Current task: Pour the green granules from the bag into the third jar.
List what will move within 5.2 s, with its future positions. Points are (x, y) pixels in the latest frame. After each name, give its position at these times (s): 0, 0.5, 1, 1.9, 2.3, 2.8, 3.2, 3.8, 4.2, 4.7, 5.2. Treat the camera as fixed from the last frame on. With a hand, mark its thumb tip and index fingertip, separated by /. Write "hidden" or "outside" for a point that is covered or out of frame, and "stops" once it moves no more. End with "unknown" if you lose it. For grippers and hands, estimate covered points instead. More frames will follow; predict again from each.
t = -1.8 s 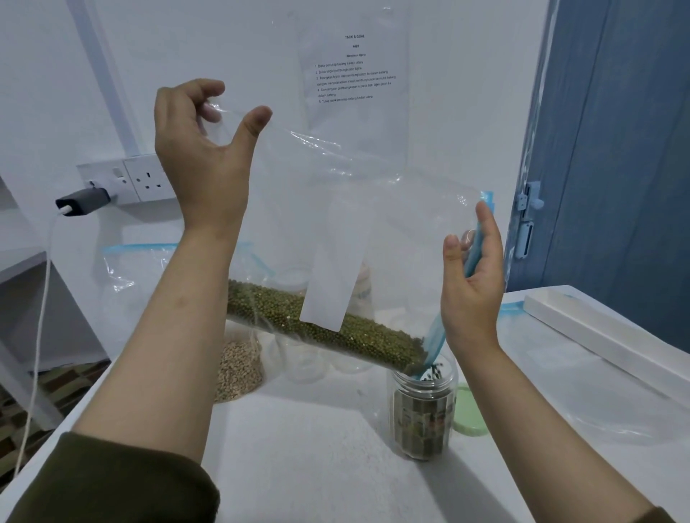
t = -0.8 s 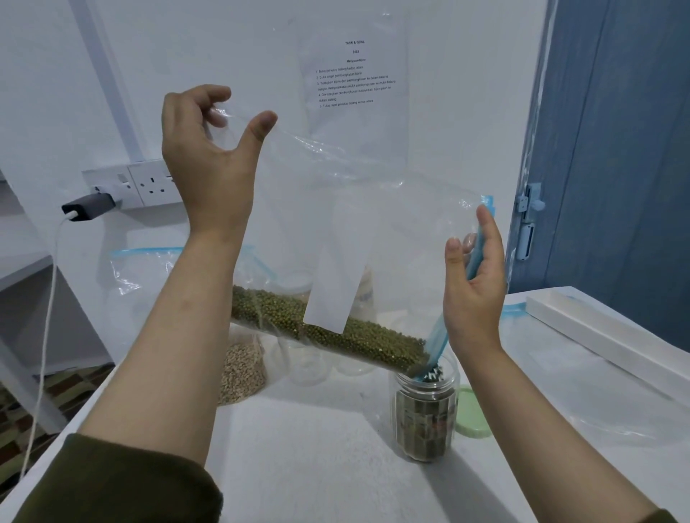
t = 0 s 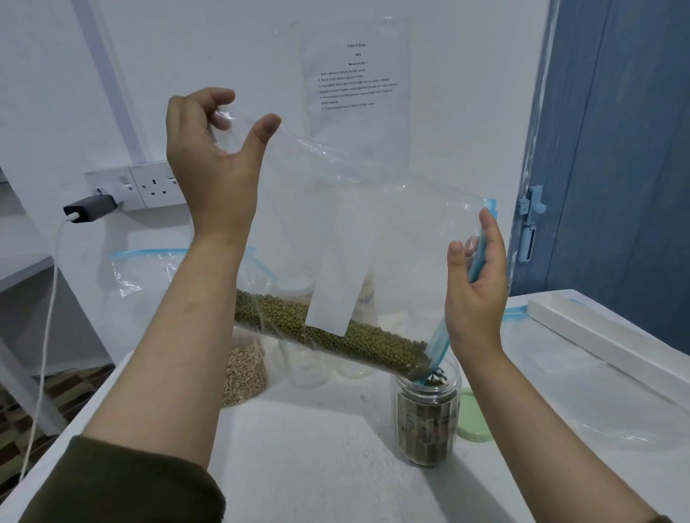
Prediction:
left hand: (273, 110)/(233, 102) (274, 107)/(232, 100) (277, 103)/(233, 97) stops

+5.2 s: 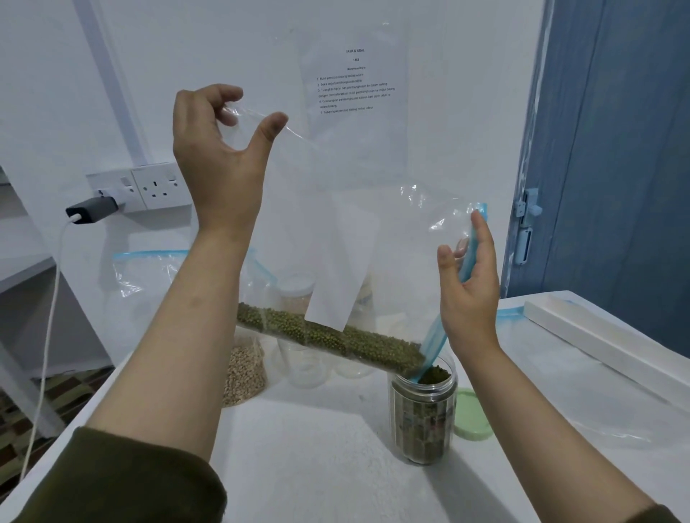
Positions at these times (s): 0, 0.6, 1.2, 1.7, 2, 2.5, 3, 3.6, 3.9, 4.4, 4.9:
zip bag of green mung beans: (343, 260) (340, 259) (342, 259) (343, 262) (342, 261) (344, 264) (344, 263) (329, 264) (325, 264) (334, 261) (340, 257)
left hand: (281, 105)/(238, 102) (277, 104)/(234, 98) (278, 103)/(234, 97) (280, 106)/(235, 103) (278, 124)/(229, 90) (286, 163)/(224, 102) (286, 157)/(221, 97) (260, 155)/(194, 107) (256, 155)/(191, 105) (270, 148)/(207, 94) (282, 137)/(220, 82)
right hand: (444, 244)/(474, 212) (447, 257)/(471, 214) (440, 264)/(476, 213) (443, 266)/(479, 215) (444, 264)/(482, 215) (447, 266)/(487, 216) (444, 268)/(483, 216) (434, 259)/(469, 207) (433, 257)/(469, 204) (437, 257)/(477, 206) (441, 259)/(481, 211)

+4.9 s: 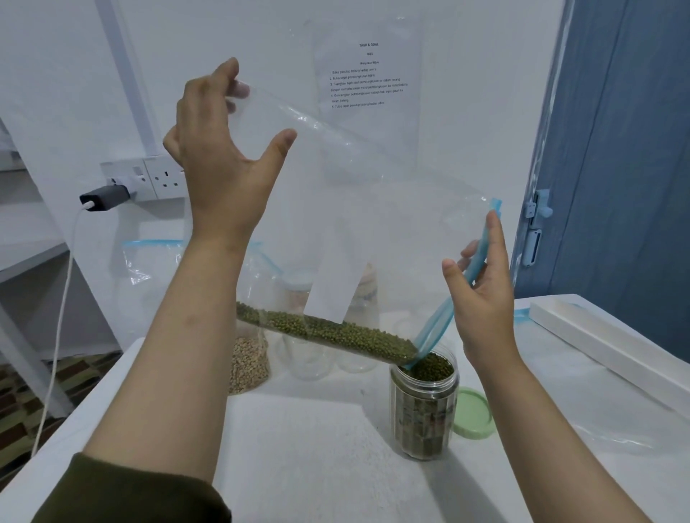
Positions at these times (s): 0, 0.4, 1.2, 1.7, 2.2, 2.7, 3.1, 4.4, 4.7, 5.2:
zip bag of green mung beans: (347, 252) (311, 276) (291, 331) (303, 344) (309, 342) (313, 338) (301, 337) (212, 331) (218, 331) (207, 333)
left hand: (294, 131)/(235, 74) (213, 184)/(145, 162) (184, 300)/(136, 300) (309, 273)/(288, 240) (310, 268)/(286, 234) (303, 265)/(279, 233) (282, 265)/(254, 235) (113, 266)/(86, 260) (132, 285)/(110, 280) (186, 305)/(167, 284)
right hand: (448, 257)/(490, 211) (417, 249)/(437, 196) (371, 274)/(366, 218) (351, 288)/(333, 237) (381, 302)/(388, 256) (408, 321)/(408, 285) (404, 329)/(403, 293) (279, 246)/(283, 218) (268, 242)/(266, 226) (272, 264)/(269, 247)

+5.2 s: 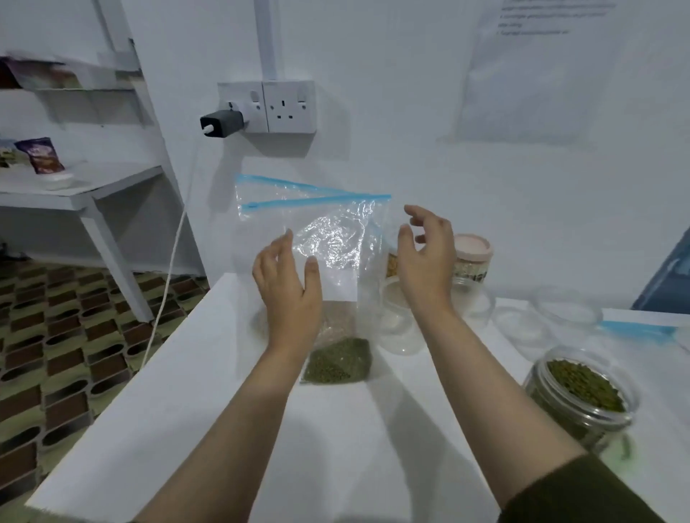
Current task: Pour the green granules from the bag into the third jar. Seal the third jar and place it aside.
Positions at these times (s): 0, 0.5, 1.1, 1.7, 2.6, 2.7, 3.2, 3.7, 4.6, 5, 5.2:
labelled jar for mung beans: (575, 408) (575, 408) (623, 443) (639, 452) (613, 445) (615, 444) (602, 441) (599, 441) (596, 441) (599, 442) (622, 397)
light green jar lid: (618, 453) (618, 453) (636, 442) (666, 399) (611, 387) (607, 384) (620, 393) (620, 393) (621, 396) (621, 394) (655, 351)
left hand: (309, 258)/(290, 231) (562, 365)/(545, 329) (579, 375)/(559, 348) (596, 369)/(565, 338) (621, 389)/(550, 354) (627, 397)/(554, 358) (596, 381)/(545, 342) (603, 396)/(547, 346) (591, 392)/(561, 353) (573, 373)/(568, 349) (598, 331)/(601, 306)
right hand: (406, 228)/(405, 207) (666, 363)/(652, 337) (601, 450)/(601, 392) (637, 389)/(623, 319) (626, 349)/(593, 361) (636, 341)/(582, 352) (643, 354)/(584, 355) (638, 366)/(607, 374) (628, 365)/(591, 356) (622, 376)/(603, 353) (661, 338)/(640, 314)

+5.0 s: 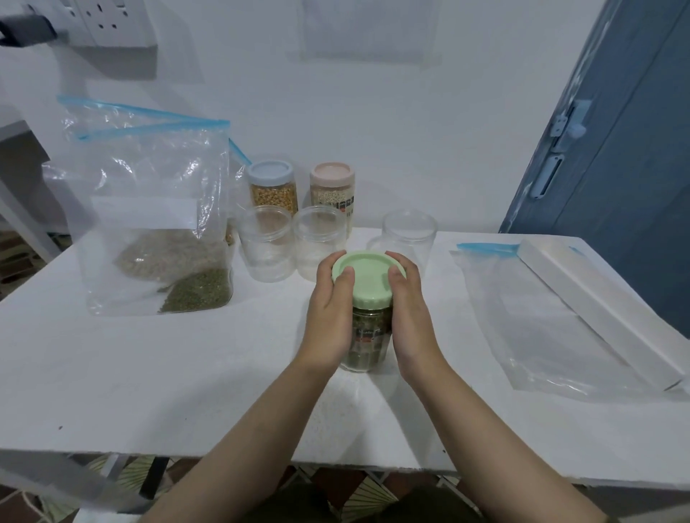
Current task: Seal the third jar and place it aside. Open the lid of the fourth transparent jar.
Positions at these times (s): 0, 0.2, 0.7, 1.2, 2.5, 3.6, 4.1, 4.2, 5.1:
labelled jar for mung beans: (368, 322) (381, 283) (422, 129) (402, 192) (398, 209) stops
light green jar lid: (369, 277) (383, 235) (431, 71) (403, 160) (402, 175) stops
empty clear plastic jar: (409, 239) (409, 239) (409, 239) (409, 239) (389, 298) (353, 347) stops
clear plastic jar lid: (410, 224) (410, 224) (410, 224) (410, 224) (390, 279) (357, 322) stops
left hand: (347, 267)/(352, 247) (357, 225)/(366, 203) (407, 70)/(412, 55) (389, 158)/(388, 151) (367, 279)/(361, 259) (355, 357)/(334, 296) (348, 353)/(328, 294) (346, 353)/(328, 294) (346, 357)/(331, 300)
right hand: (392, 267)/(382, 249) (413, 229)/(402, 210) (454, 66)/(447, 53) (417, 153)/(410, 152) (409, 282)/(417, 258) (372, 344)/(386, 303) (368, 341)/(388, 303) (386, 337)/(396, 307) (398, 331)/(393, 306)

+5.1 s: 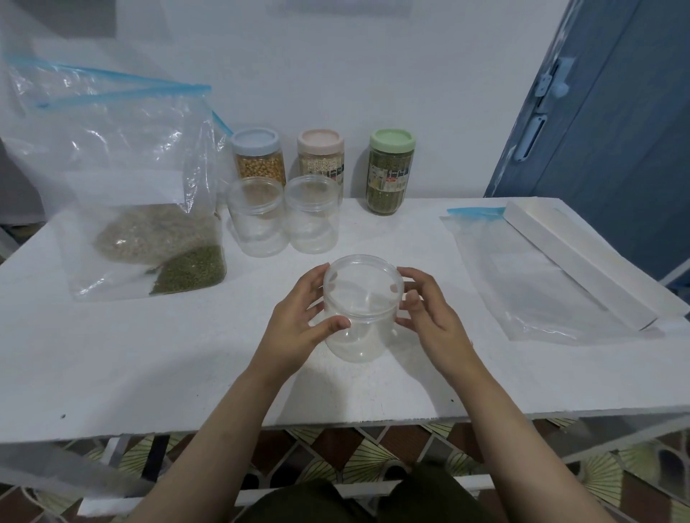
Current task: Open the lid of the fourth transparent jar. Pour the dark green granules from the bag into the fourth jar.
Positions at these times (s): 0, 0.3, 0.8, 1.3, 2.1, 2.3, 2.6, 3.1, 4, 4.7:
zip bag of green mung beans: (129, 191) (129, 191) (129, 191) (129, 191) (129, 191) (129, 191) (129, 191) (129, 191) (154, 210) (195, 216)
empty clear plastic jar: (361, 311) (363, 309) (361, 309) (361, 309) (357, 292) (352, 280) (350, 276) (356, 271) stops
clear plastic jar lid: (363, 286) (365, 283) (364, 282) (363, 282) (422, 241) (418, 283) (406, 284) (413, 287) stops
left hand: (358, 320)/(338, 265) (358, 321)/(332, 271) (357, 320)/(331, 271) (358, 316)/(333, 266) (356, 288)/(322, 247) (351, 279)/(318, 244) (350, 274)/(318, 242) (152, 190)/(125, 167) (76, 189)/(33, 163) (146, 182)/(135, 130)
right hand: (405, 291)/(398, 268) (385, 303)/(397, 263) (389, 309)/(397, 268) (380, 314)/(393, 267) (420, 257)/(445, 232) (403, 291)/(440, 273) (400, 296)/(435, 270) (258, 204)/(257, 180) (205, 199)/(223, 156) (237, 170)/(238, 146)

